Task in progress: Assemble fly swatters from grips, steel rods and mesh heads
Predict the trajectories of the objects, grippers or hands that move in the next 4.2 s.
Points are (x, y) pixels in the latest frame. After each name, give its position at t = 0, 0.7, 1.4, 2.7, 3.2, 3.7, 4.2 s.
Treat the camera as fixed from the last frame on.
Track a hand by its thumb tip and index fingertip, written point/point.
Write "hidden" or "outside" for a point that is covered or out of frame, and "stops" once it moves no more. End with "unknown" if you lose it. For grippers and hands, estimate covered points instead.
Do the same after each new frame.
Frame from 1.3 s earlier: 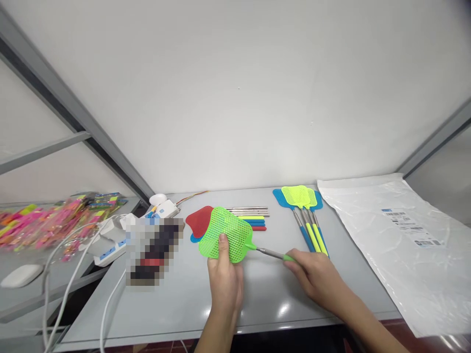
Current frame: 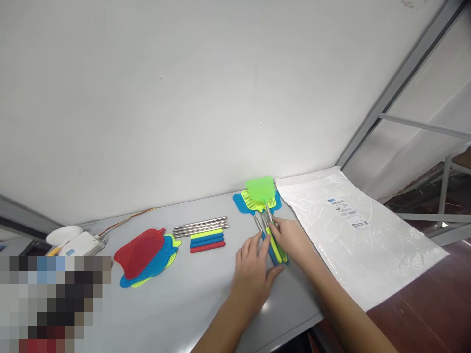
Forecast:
green fly swatter: (268, 212) (264, 215) (256, 219) stops
red grip: (208, 247) (208, 247) (208, 247) (207, 266) (203, 284) (219, 285) (210, 286)
telescopic steel rod: hidden hidden hidden (228, 248) (257, 252) (227, 266) (205, 270)
left hand: (280, 264)/(272, 237) (274, 264)/(265, 235) (153, 292)/(162, 279) (194, 277)/(201, 273) (203, 293)/(203, 277) (218, 291)/(224, 281) (210, 290)/(217, 281)
right hand: (271, 222)/(271, 228) (270, 224)/(269, 221) (187, 226)/(190, 228) (232, 239)/(231, 236) (260, 241)/(260, 246) (233, 242)/(227, 272) (202, 250)/(208, 280)

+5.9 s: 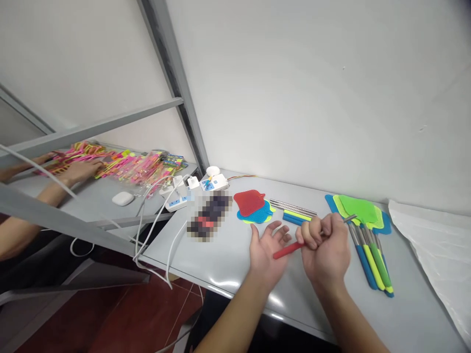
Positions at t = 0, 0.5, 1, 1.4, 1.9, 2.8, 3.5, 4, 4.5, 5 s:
red grip: (288, 250) (278, 255) (276, 255) (290, 257) (295, 255) (249, 258) (245, 261) (258, 265) (272, 269) (289, 274)
telescopic steel rod: (324, 233) (307, 241) (303, 243) (318, 243) (318, 239) (246, 224) (243, 225) (303, 237) (301, 240) (304, 236)
red mesh head: (249, 202) (249, 202) (249, 202) (249, 202) (249, 202) (249, 202) (254, 197) (318, 193) (327, 194) (330, 190)
left hand: (255, 223)/(279, 225) (260, 224)/(277, 238) (259, 223)/(276, 238) (264, 224)/(289, 238) (291, 266)/(293, 267) (247, 225)/(258, 237) (239, 226)/(251, 251) (302, 242)/(315, 249) (298, 242)/(311, 254) (299, 232)/(310, 251)
right hand: (334, 214)/(330, 235) (311, 222)/(308, 247) (314, 226)/(306, 248) (335, 222)/(325, 241) (339, 213)/(334, 233) (248, 202)/(246, 200) (250, 187)/(253, 183) (341, 192)/(339, 193) (348, 201)/(349, 201) (343, 193)/(351, 193)

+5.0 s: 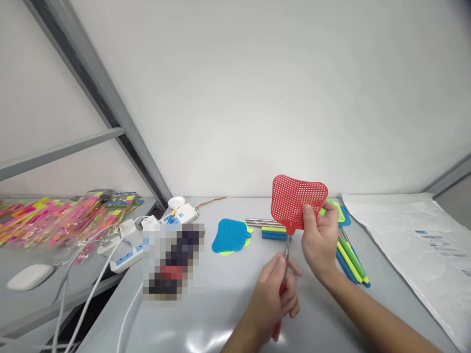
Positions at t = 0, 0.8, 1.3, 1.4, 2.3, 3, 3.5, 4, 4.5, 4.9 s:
red grip: (280, 312) (299, 286) (289, 276) (290, 272) (325, 295) (311, 263) (315, 261) (325, 264) (370, 310) hidden
telescopic steel rod: (286, 257) (311, 247) (312, 231) (315, 227) (321, 249) (296, 247) (296, 250) (298, 250) (305, 257) (292, 250)
red mesh head: (297, 202) (325, 202) (335, 189) (340, 186) (314, 200) (259, 211) (247, 225) (240, 221) (255, 219) (225, 209)
left hand: (280, 254)/(296, 273) (309, 244)/(320, 265) (312, 225)/(317, 244) (315, 222)/(320, 242) (315, 231)/(330, 248) (281, 234)/(289, 233) (279, 236)/(293, 244) (271, 231)/(286, 235) (275, 231)/(287, 240) (276, 233)/(286, 239)
right hand: (308, 205)/(315, 203) (327, 208)/(329, 228) (330, 200)/(327, 211) (333, 198)/(330, 209) (330, 210)/(324, 222) (306, 260)/(303, 273) (310, 264)/(318, 278) (321, 268)/(326, 279) (304, 258)/(320, 278) (311, 264)/(324, 285)

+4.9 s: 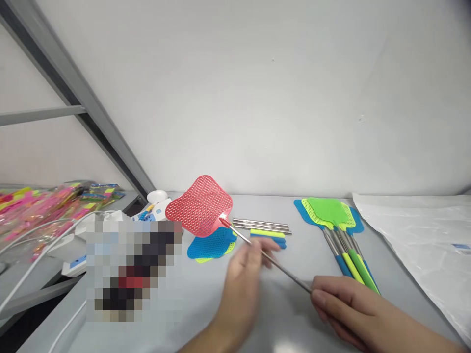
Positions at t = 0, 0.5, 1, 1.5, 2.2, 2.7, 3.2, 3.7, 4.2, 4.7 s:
red grip: hidden hidden hidden hidden hidden hidden (445, 329) (422, 334) (391, 336) (377, 328)
telescopic steel rod: (280, 267) (247, 252) (226, 250) (215, 242) (239, 239) (217, 244) (247, 243) (244, 236) (254, 231) (247, 234)
red mesh head: (200, 207) (113, 180) (11, 187) outside outside hidden (1, 173) (61, 150) (129, 138) (123, 151)
left hand: (258, 243)/(273, 251) (250, 250)/(265, 257) (203, 244)/(229, 248) (246, 251)/(265, 259) (239, 244)/(261, 247) (264, 264)/(285, 270) (264, 249)/(269, 248) (285, 254)/(288, 255) (335, 287)/(325, 280) (296, 259)/(299, 274)
right hand: (305, 291)/(323, 323) (308, 298)/(338, 328) (337, 305)/(360, 331) (337, 286)/(353, 301) (421, 299)/(425, 307) (416, 323)/(418, 328) (436, 332)/(437, 337) (413, 335)/(405, 332) (387, 344)/(377, 342) (370, 333)/(363, 335)

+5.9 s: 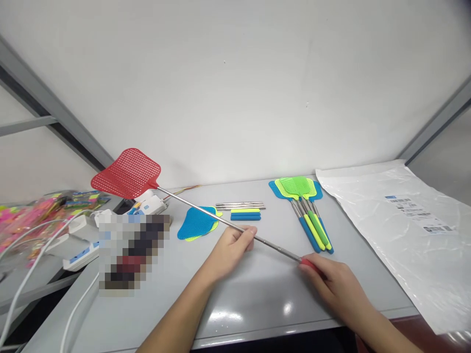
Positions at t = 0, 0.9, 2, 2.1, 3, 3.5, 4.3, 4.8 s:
red grip: (311, 266) (311, 266) (294, 257) (287, 254) (300, 230) (322, 193) (314, 209) hidden
telescopic steel rod: (230, 225) (242, 230) (279, 242) (274, 240) (290, 223) (314, 193) (305, 199) (305, 203)
red mesh head: (128, 175) (149, 185) (239, 210) (234, 210) (269, 180) (302, 165) (294, 175) (289, 179)
left hand: (253, 226)/(242, 248) (225, 209)/(216, 233) (252, 220)/(264, 222) (251, 219)/(264, 221) (281, 188)/(289, 201) (305, 193)/(305, 195) (308, 230)/(304, 223) (235, 223)/(237, 222)
right hand: (303, 266)/(306, 276) (305, 267)/(308, 277) (290, 256)/(297, 272) (285, 253)/(291, 269) (299, 239)/(299, 251) (320, 200)/(320, 212) (313, 212)/(312, 213) (279, 217)/(279, 218)

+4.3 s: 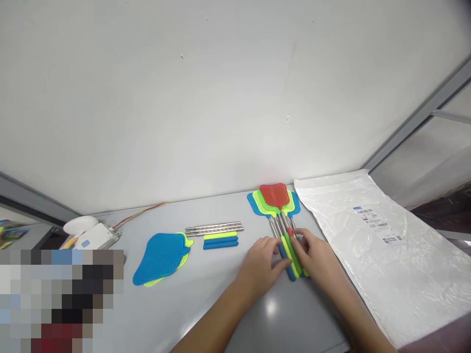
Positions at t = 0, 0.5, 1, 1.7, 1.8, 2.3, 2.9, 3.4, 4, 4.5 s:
red grip: (296, 246) hidden hidden (287, 287) stops
telescopic steel rod: hidden hidden (214, 236) (236, 223) (247, 239) (272, 287) (272, 290) (244, 321) (244, 319) (235, 332)
blue grip: (221, 245) (221, 245) (221, 245) (222, 252) (222, 252) (219, 261) (228, 300) (244, 302) (236, 314) (239, 313)
left hand: (289, 261)/(285, 251) (208, 263)/(212, 259) (176, 277)/(178, 270) (208, 261)/(209, 257) (208, 263)/(211, 258) (208, 268)/(211, 264) (239, 304)/(229, 310) (254, 314)/(247, 304) (252, 323)/(249, 310) (252, 325)/(242, 317)
right hand: (293, 237)/(292, 234) (259, 249)/(259, 246) (199, 232)/(203, 236) (227, 227)/(231, 215) (241, 238)/(243, 222) (262, 257)/(260, 236) (283, 258)/(274, 276) (230, 291)/(252, 329) (234, 305)/(250, 333) (225, 318)/(233, 346)

